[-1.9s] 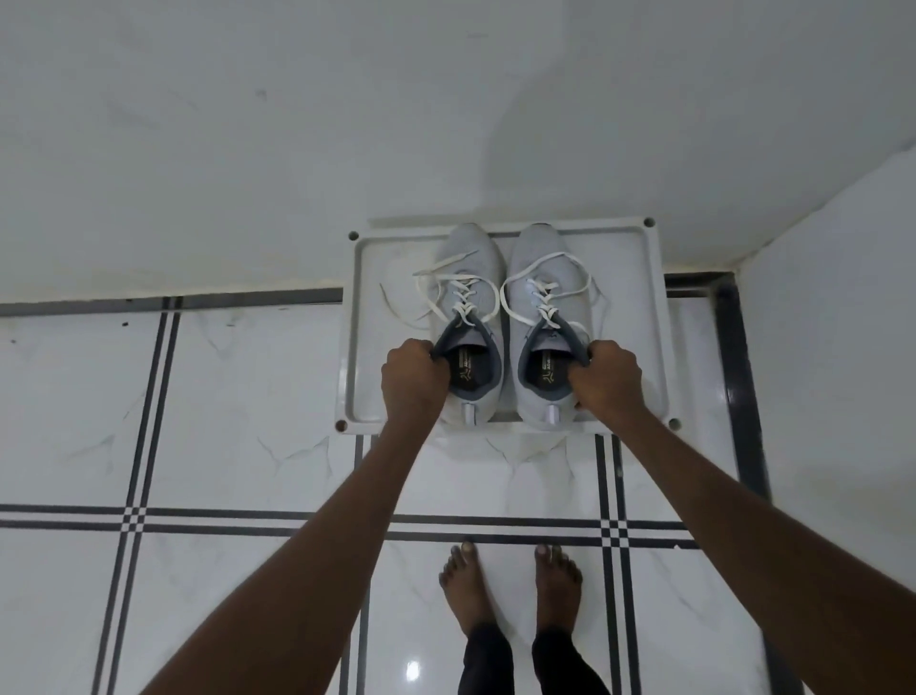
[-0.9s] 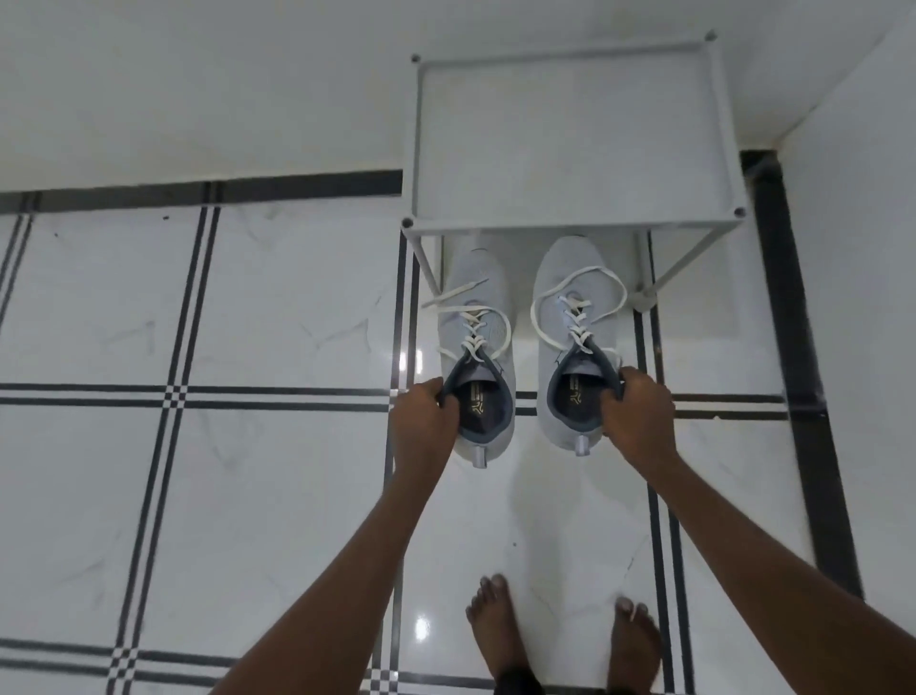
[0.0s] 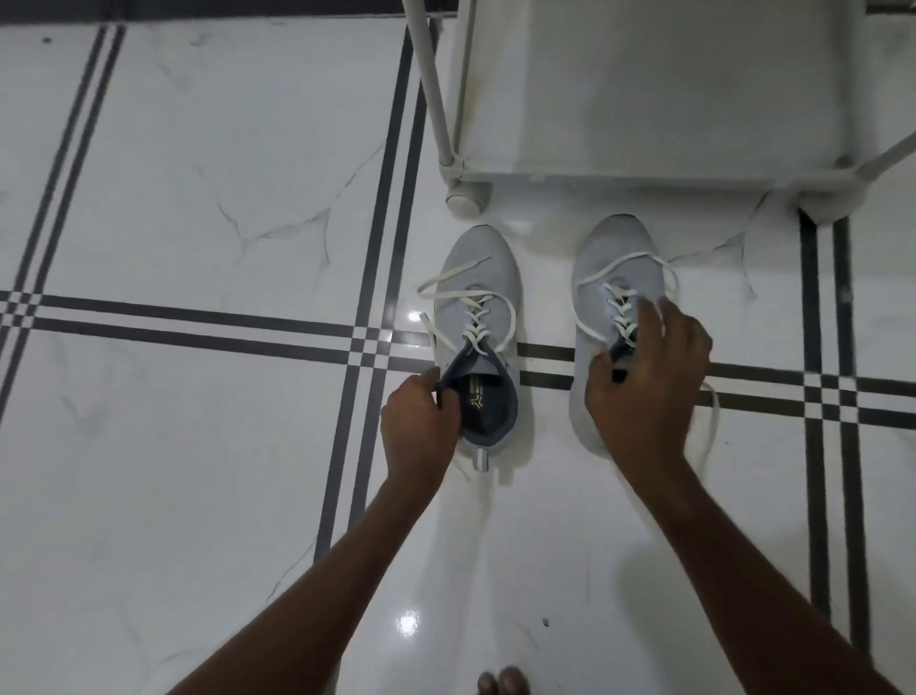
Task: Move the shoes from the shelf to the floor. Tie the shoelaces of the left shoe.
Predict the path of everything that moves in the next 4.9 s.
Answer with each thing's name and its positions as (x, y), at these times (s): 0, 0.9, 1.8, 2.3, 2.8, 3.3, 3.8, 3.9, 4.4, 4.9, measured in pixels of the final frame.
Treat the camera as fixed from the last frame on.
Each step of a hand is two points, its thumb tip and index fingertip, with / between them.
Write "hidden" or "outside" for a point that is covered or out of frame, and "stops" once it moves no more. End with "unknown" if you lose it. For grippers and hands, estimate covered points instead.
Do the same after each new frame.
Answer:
grey sneaker with white laces: (478, 341) (463, 351) (439, 353) (436, 367) (431, 370) (430, 379) (431, 377) (430, 376) (436, 366) (434, 368)
grey sneaker with white laces: (615, 327) (610, 350) stops
left hand: (442, 388)/(452, 380) (383, 324)/(404, 309) (396, 360)/(398, 363) (363, 351)/(373, 403) (340, 298)/(366, 297) (438, 311)/(441, 333) (396, 310)/(411, 299) (398, 308)/(413, 294) (349, 371)/(357, 383) (420, 369)/(412, 359)
right hand: (607, 346)/(649, 306) (512, 331)/(503, 351) (479, 352)/(476, 363) (505, 330)/(514, 356) (493, 289)/(471, 298) (433, 266)/(423, 288) (423, 315)/(405, 316) (417, 324)/(404, 328) (562, 306)/(558, 288) (457, 357)/(449, 359)

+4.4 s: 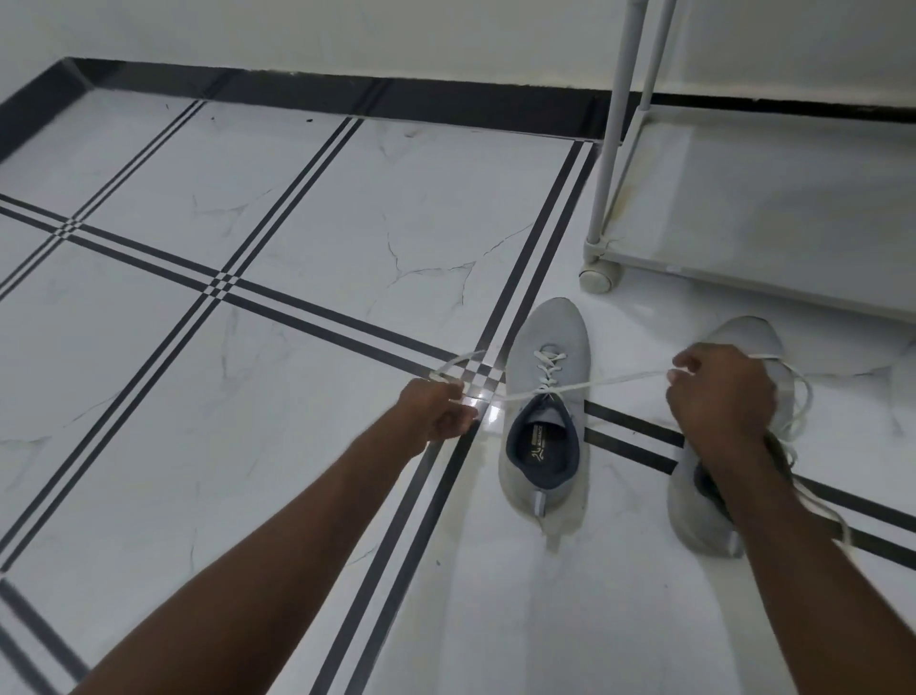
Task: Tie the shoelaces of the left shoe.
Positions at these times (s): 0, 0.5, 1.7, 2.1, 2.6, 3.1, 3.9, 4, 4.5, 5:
grey sneaker with white laces: (547, 404) (546, 405) (534, 422) (532, 422) (529, 419) (531, 421) (542, 415) stops
left hand: (467, 387)/(468, 401) (533, 401)/(526, 392) (482, 407)/(481, 420) (515, 364)/(521, 366) (529, 381)/(539, 371) (535, 376)/(544, 385) (499, 394)/(486, 401) (483, 412)/(466, 422) (492, 416)/(493, 412) (468, 421)/(471, 437)
right hand: (686, 378)/(683, 362) (570, 400)/(563, 399) (584, 415)/(584, 422) (548, 390)/(538, 385) (548, 381)/(533, 362) (544, 389)/(548, 371) (575, 406)/(577, 408) (583, 419)/(585, 422) (570, 405)/(577, 409) (584, 400)/(593, 421)

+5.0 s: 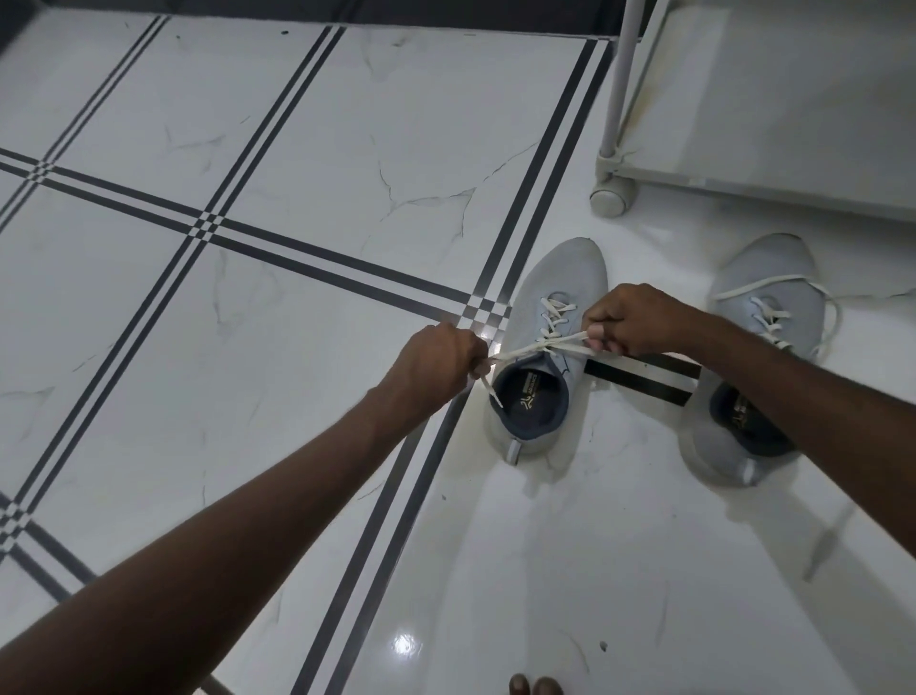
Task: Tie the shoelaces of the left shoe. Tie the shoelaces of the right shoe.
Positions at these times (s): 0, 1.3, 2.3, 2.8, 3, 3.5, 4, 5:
grey sneaker with white laces: (545, 347) (536, 360) (580, 348) stops
grey sneaker with white laces: (760, 347) (760, 347) (760, 347) (791, 365) (796, 366) (765, 382) (769, 384) (800, 386)
left hand: (469, 357)/(473, 374) (530, 347)/(510, 346) (579, 296)/(565, 289) (733, 365)/(754, 339) (725, 334)/(724, 338) (667, 342)/(665, 348) (716, 335)/(694, 357) (821, 294)/(790, 321)
right hand: (593, 332)/(602, 353) (566, 350)/(563, 338) (653, 342)/(669, 323) (806, 393)/(820, 382) (841, 377)/(847, 388) (880, 410)/(867, 415) (819, 375)/(799, 379) (823, 332)/(803, 352)

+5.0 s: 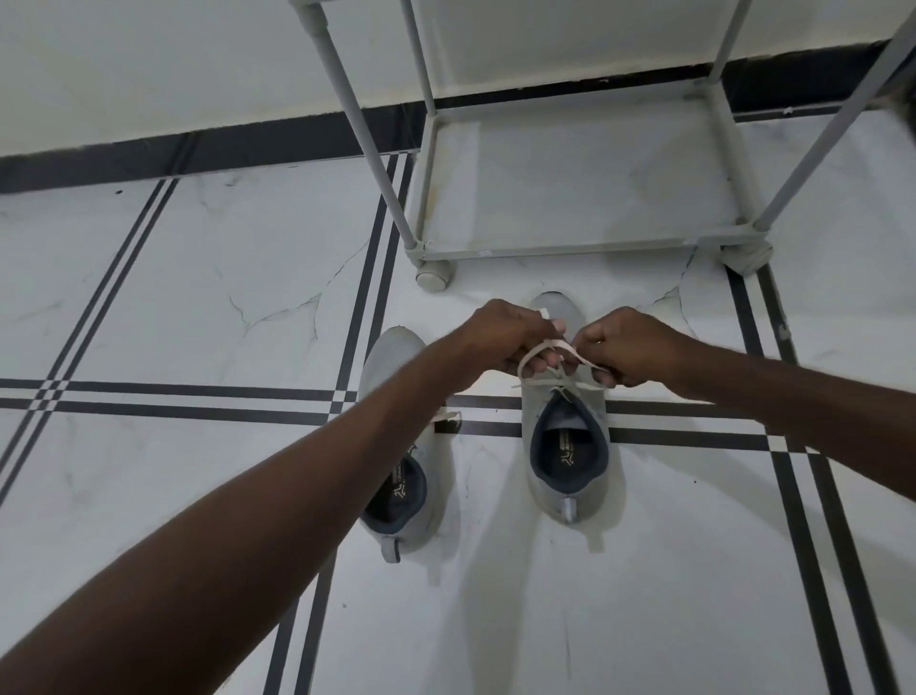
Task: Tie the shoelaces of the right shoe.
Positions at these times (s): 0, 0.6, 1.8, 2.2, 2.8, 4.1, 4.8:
left hand: (564, 326)/(559, 350) (556, 336)/(556, 327) (471, 418)/(474, 422) (525, 419)/(525, 406) (503, 423)/(501, 429) (548, 363)/(555, 362) (563, 382)/(550, 382)
right hand: (584, 352)/(574, 372) (564, 356)/(546, 354) (638, 406)/(639, 400) (609, 406)/(600, 401) (638, 399)/(629, 412) (569, 363)/(552, 346) (579, 377)/(572, 369)

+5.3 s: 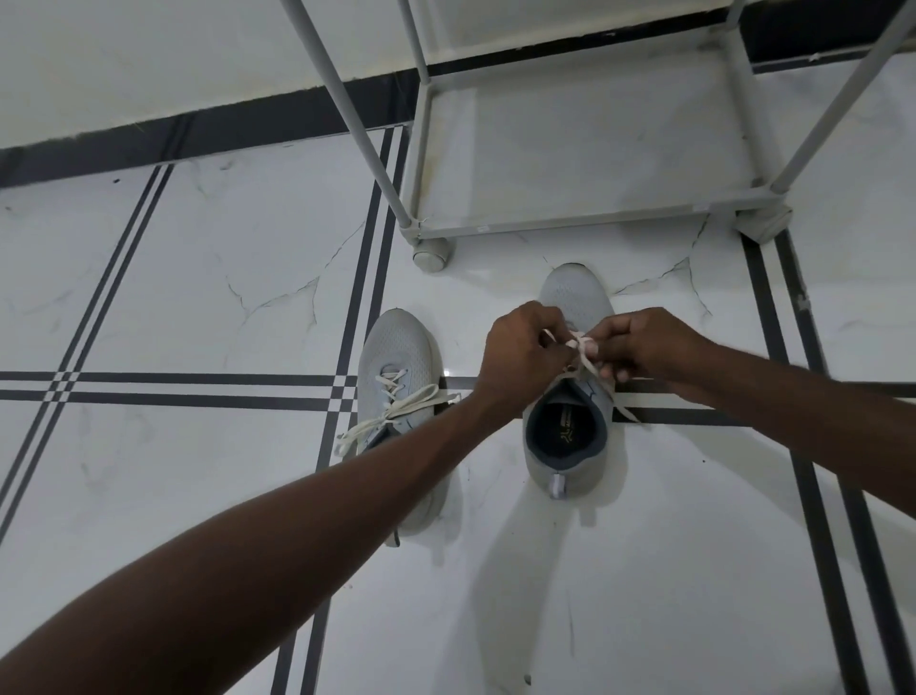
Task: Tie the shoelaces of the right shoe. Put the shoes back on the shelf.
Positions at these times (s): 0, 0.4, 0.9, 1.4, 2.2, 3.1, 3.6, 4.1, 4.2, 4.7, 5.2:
grey sneaker with white laces: (398, 410) (398, 410) (398, 410) (398, 410) (398, 410) (398, 410) (398, 410) (398, 410) (398, 410) (398, 410) (391, 435)
grey sneaker with white laces: (570, 381) (569, 371) (568, 372) (565, 378) (565, 378) (573, 382) (575, 385) (577, 387) (579, 387) (576, 394) (509, 394)
left hand: (568, 350)/(563, 350) (504, 375)/(505, 372) (517, 384)/(519, 376) (487, 378)/(493, 386) (517, 384)/(522, 374) (541, 375)/(523, 377) (517, 394)/(518, 388) (532, 398)/(517, 393) (538, 414)/(522, 390) (418, 419)/(382, 369) (414, 469)/(400, 450)
right hand: (588, 355)/(583, 354) (651, 356)/(640, 359) (603, 361)/(607, 361) (622, 372)/(623, 381) (526, 396)/(563, 363) (589, 367)/(596, 370) (614, 393)/(621, 392) (617, 396)/(625, 367) (617, 396)/(639, 364) (576, 440)/(604, 428) (543, 432)/(553, 427)

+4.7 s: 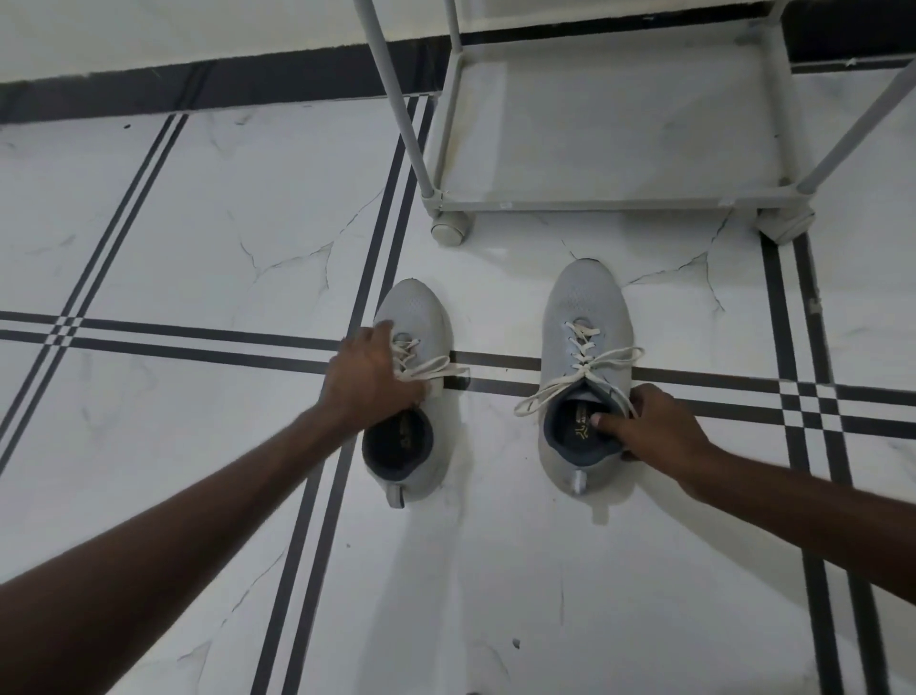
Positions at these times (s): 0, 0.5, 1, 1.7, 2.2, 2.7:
grey sneaker with white laces: (409, 384) (430, 392) (383, 317) hidden hidden outside
grey sneaker with white laces: (587, 375) (520, 371) (533, 316) hidden hidden outside
left hand: (430, 387)/(395, 336) (421, 437)/(407, 418) (372, 389)/(381, 367) unknown
right hand: (584, 419)/(610, 411) (551, 409)/(560, 406) (587, 375)/(605, 374) unknown

